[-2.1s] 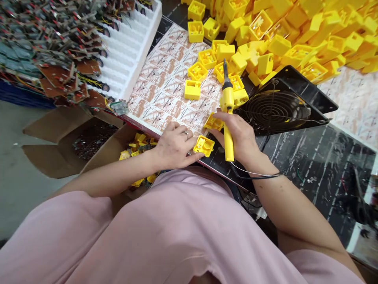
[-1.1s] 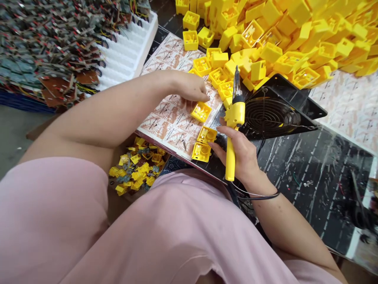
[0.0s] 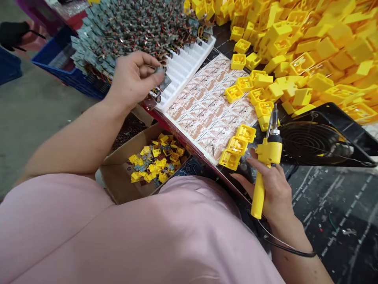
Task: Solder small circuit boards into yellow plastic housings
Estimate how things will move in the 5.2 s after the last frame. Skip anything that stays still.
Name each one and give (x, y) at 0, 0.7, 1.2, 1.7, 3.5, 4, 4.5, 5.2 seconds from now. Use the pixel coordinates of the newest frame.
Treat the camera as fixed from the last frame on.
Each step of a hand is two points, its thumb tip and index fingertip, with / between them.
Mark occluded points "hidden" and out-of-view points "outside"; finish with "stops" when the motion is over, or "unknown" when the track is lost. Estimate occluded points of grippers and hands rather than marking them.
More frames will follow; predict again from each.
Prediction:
yellow soldering iron: (266, 162) (313, 197) (351, 212) (306, 218) (301, 206) (302, 212) (304, 206) (249, 171)
small wired circuit board: (162, 79) (212, 138) (213, 134) hidden hidden hidden (208, 146) hidden
left hand: (175, 76)/(168, 75) (209, 117)/(210, 113) (222, 139)/(220, 141) (224, 143)/(217, 146) (226, 150)/(217, 148) unknown
right hand: (235, 171)/(247, 155) (288, 202)/(330, 180) (313, 217)/(346, 197) (274, 203)/(308, 194) (282, 202)/(289, 189) (270, 211)/(292, 180) (279, 194)/(322, 185) (230, 167)/(234, 160)

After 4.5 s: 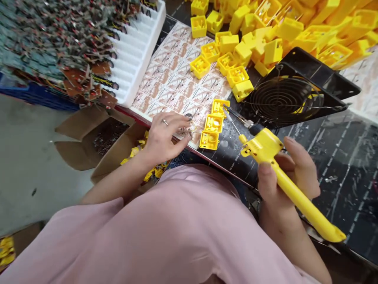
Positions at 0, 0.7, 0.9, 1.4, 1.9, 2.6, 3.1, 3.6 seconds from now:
yellow soldering iron: (276, 170) (226, 148) (266, 171) (272, 193) (265, 190) hidden hidden (278, 166)
left hand: (186, 132)/(187, 128) (195, 132)/(197, 135) (197, 133)/(197, 136) (201, 135)/(197, 140) (202, 135)/(195, 139) (204, 138)/(197, 140) (133, 112)/(145, 103) (103, 43)/(92, 29)
right hand: (254, 164)/(290, 144) (208, 148)/(210, 141) (244, 172)/(254, 142) (251, 182)/(262, 170) (243, 180)/(250, 181) unknown

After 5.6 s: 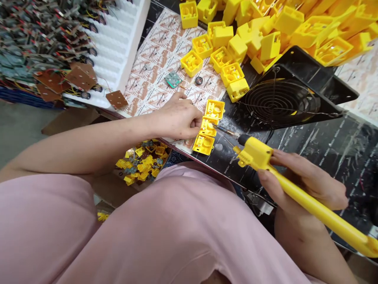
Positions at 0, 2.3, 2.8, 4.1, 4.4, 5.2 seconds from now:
yellow soldering iron: hidden hidden (262, 171) (280, 160) (289, 154) (265, 130)
left hand: (197, 129)/(192, 132) (199, 116)/(200, 121) (202, 116)/(200, 122) (184, 82)/(182, 86) (182, 85)/(184, 87) (195, 91)/(195, 97)

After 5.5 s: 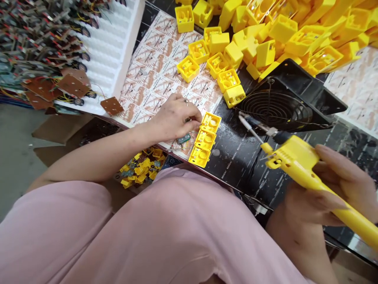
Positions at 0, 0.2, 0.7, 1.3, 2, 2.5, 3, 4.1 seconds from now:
yellow soldering iron: (310, 177) (291, 178) (260, 174) (283, 174) (269, 170) (286, 173) (278, 176) (261, 170)
left hand: (197, 122)/(198, 124) (198, 124)/(199, 126) (199, 123)/(196, 125) (197, 123)/(194, 124) (199, 122)/(194, 122) (199, 121)/(195, 120) (194, 127)/(187, 129) (203, 115)/(201, 117)
right hand: (299, 182)/(324, 150) (268, 162)/(299, 147) (237, 161)/(245, 165) (252, 165)/(263, 165) (238, 159)/(248, 161) (250, 159)/(265, 154) (251, 161)/(267, 145) (236, 156)/(246, 158)

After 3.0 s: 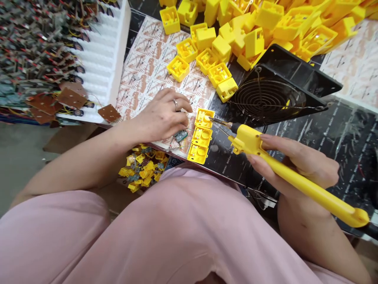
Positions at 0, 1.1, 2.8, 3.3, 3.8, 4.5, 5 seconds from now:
yellow soldering iron: (275, 164) (257, 160) (302, 180) hidden hidden (224, 122) (216, 128)
yellow plastic housing: (178, 69) (178, 69) (188, 58) (185, 122) (169, 128) (189, 138) (204, 140)
yellow plastic housing: (187, 50) (187, 50) hidden (205, 123) (210, 136) (210, 127) (197, 127)
left hand: (189, 125)/(184, 128) (197, 112)/(197, 114) (192, 72)/(192, 49) (198, 126)/(200, 109) (208, 145)/(213, 122) (191, 149)/(192, 130) (114, 102)/(100, 100)
right hand: (248, 152)/(260, 134) (232, 149)/(242, 149) (274, 161)/(313, 156) unknown

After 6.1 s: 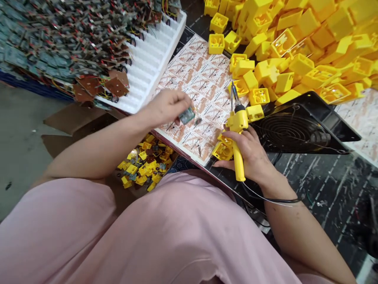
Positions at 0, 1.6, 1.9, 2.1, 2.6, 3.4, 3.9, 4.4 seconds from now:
yellow soldering iron: (237, 136) (302, 219) (280, 214) (273, 214) (276, 217) (291, 212) (291, 208) (293, 208)
small wired circuit board: (187, 116) hidden hidden hidden hidden hidden hidden (207, 138)
left hand: (192, 105)/(186, 114) (213, 147)/(209, 150) (212, 148)/(209, 151) (213, 148)/(209, 150) (213, 149)/(209, 150) (209, 146)/(206, 147) (219, 138)/(212, 141) (214, 141)/(213, 142)
right hand: (215, 161)/(222, 135) (275, 201)/(311, 197) (259, 198)/(267, 203) (252, 198)/(262, 204) (257, 204)/(267, 213) (268, 195)/(292, 189) (267, 189)/(291, 185) (267, 190)/(301, 188)

